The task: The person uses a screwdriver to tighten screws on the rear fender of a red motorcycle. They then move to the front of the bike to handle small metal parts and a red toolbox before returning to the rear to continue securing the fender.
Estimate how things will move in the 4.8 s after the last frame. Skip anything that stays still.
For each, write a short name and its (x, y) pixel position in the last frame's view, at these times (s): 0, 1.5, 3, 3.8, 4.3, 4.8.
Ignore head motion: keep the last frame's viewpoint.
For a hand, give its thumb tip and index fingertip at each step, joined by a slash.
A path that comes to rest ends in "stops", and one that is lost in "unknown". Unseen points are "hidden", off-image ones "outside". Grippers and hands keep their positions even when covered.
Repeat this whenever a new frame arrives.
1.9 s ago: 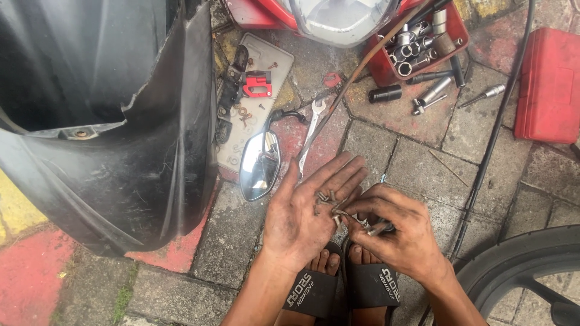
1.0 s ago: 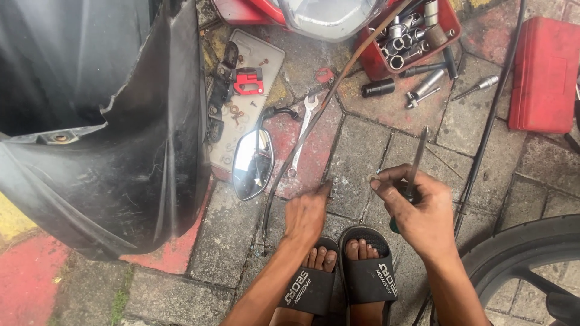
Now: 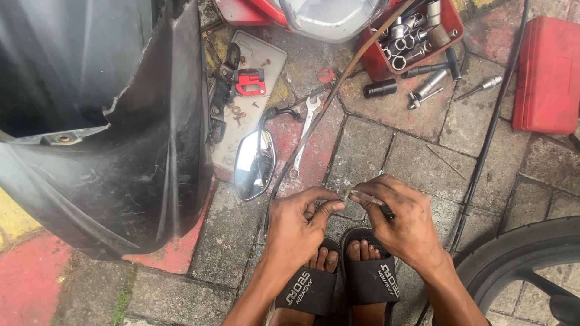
green-handled screwdriver: (384, 206) (402, 206) (354, 186) (366, 180) (384, 140) (317, 108)
handful of small screws: (311, 209) (308, 206) hidden (250, 107) (236, 116) (236, 116)
small metal screw: (352, 193) (350, 195) (317, 186) (327, 181) (332, 143) hidden
left hand: (339, 210)/(339, 199) (284, 173)/(326, 175) (248, 102)/(249, 113) (238, 116)/(242, 109) (334, 132)/(335, 132) outside
right hand: (361, 199)/(355, 190) (353, 212)/(352, 196) (315, 190)/(314, 179) (333, 190)/(333, 181) (328, 144)/(335, 134) (259, 235)/(243, 180)

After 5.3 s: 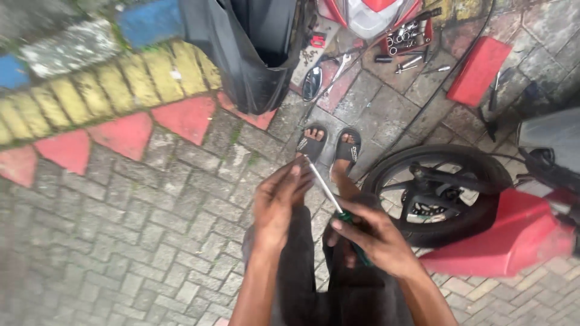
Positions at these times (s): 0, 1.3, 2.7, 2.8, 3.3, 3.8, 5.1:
green-handled screwdriver: (339, 212) outside outside outside outside outside outside
small metal screw: (305, 158) outside outside outside outside outside outside
left hand: (302, 164)/(308, 153) outside outside outside outside outside outside
right hand: (338, 225)/(331, 197) outside outside outside outside outside outside

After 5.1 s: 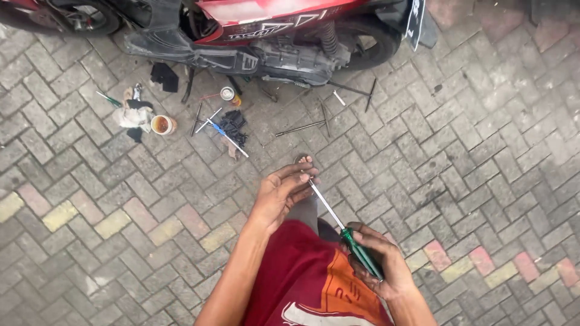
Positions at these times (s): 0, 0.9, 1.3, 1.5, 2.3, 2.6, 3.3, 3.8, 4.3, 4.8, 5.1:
green-handled screwdriver: (343, 229) (510, 154) (468, 129) (449, 107) (312, 78) (321, 75) (307, 56) (305, 55) (305, 52) (306, 58) (319, 90)
small metal screw: (309, 179) (479, 135) (426, 121) (413, 95) hidden hidden (285, 39) (280, 31) (283, 32) (282, 35) (281, 37)
left hand: (311, 177)/(314, 167) (475, 138)/(459, 127) (428, 118)/(416, 112) (415, 93)/(407, 86) (290, 74)/(293, 72) (298, 70)/(298, 69) (288, 41)/(284, 37) (283, 34)/(278, 29) (286, 37)/(280, 29) (286, 39)/(277, 32) (287, 43)/(277, 33)
right hand: (353, 247)/(352, 233) (528, 154)/(512, 158) (497, 139)/(486, 124) (479, 108)/(462, 115) (317, 82)/(317, 71) (320, 75)/(320, 66) (308, 60)/(308, 55) (307, 57)/(307, 54) (307, 56)/(306, 52) (310, 66)/(308, 57) (326, 97)/(321, 91)

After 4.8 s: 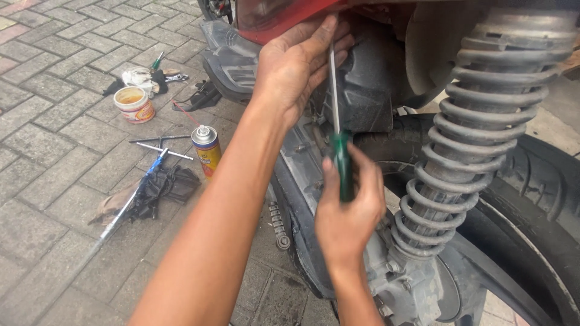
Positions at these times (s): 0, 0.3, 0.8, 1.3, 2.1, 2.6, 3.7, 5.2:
green-handled screwdriver: (337, 125) (291, 267) outside (250, 257) stops
left hand: (336, 26)/(335, 25) (330, 34)/(333, 30) (343, 36)/(335, 29) (335, 29)/(328, 32) (323, 36)/(325, 32) (304, 44)/(307, 41) (288, 49)/(296, 41) (283, 44)/(289, 40)
right hand: (328, 172)/(345, 155) (287, 307)/(294, 278) outside/(236, 301) (340, 31)/(350, 23) (332, 33)/(341, 26) (337, 26)/(339, 34) (331, 23)/(333, 32) (334, 26)/(337, 32)

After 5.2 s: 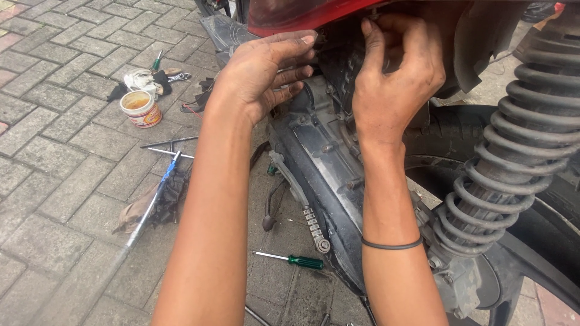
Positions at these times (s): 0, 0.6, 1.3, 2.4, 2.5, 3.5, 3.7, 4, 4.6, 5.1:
left hand: (313, 42)/(317, 36) (308, 39)/(312, 34) (305, 39)/(307, 35) (305, 39)/(308, 35) (305, 38)/(308, 35) (341, 112)/(351, 106) (347, 140)/(351, 141) (346, 133)/(351, 142) (345, 133)/(352, 143) (342, 135)/(351, 140)

